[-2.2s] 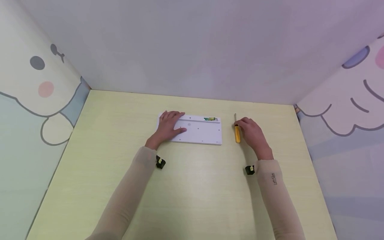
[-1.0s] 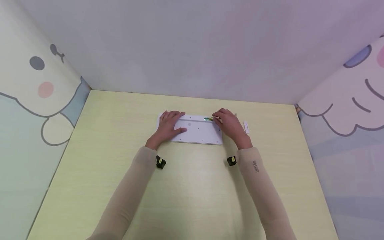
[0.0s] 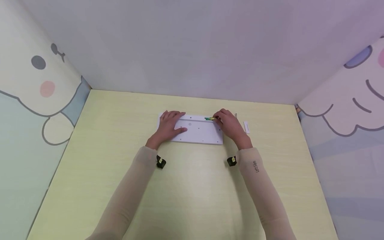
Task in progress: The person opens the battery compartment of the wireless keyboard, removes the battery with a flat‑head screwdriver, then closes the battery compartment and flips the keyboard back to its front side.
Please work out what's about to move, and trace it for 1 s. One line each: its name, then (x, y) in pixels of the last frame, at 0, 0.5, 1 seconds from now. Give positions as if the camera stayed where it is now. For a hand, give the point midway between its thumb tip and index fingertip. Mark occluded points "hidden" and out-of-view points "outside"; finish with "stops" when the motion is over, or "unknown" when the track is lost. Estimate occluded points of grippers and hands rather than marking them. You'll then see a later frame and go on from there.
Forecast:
green and yellow battery: (211, 119) (214, 117) (221, 117)
right hand: (215, 119) (218, 119) (224, 119)

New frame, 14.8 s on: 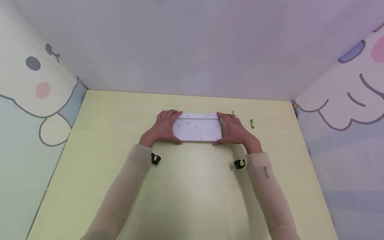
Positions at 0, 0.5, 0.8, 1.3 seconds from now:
white wireless keyboard: (189, 127) (195, 119) (196, 116) hidden
small white battery cover: (209, 116) (214, 99) (214, 94) hidden
right hand: (217, 127) (220, 113) (221, 107) unknown

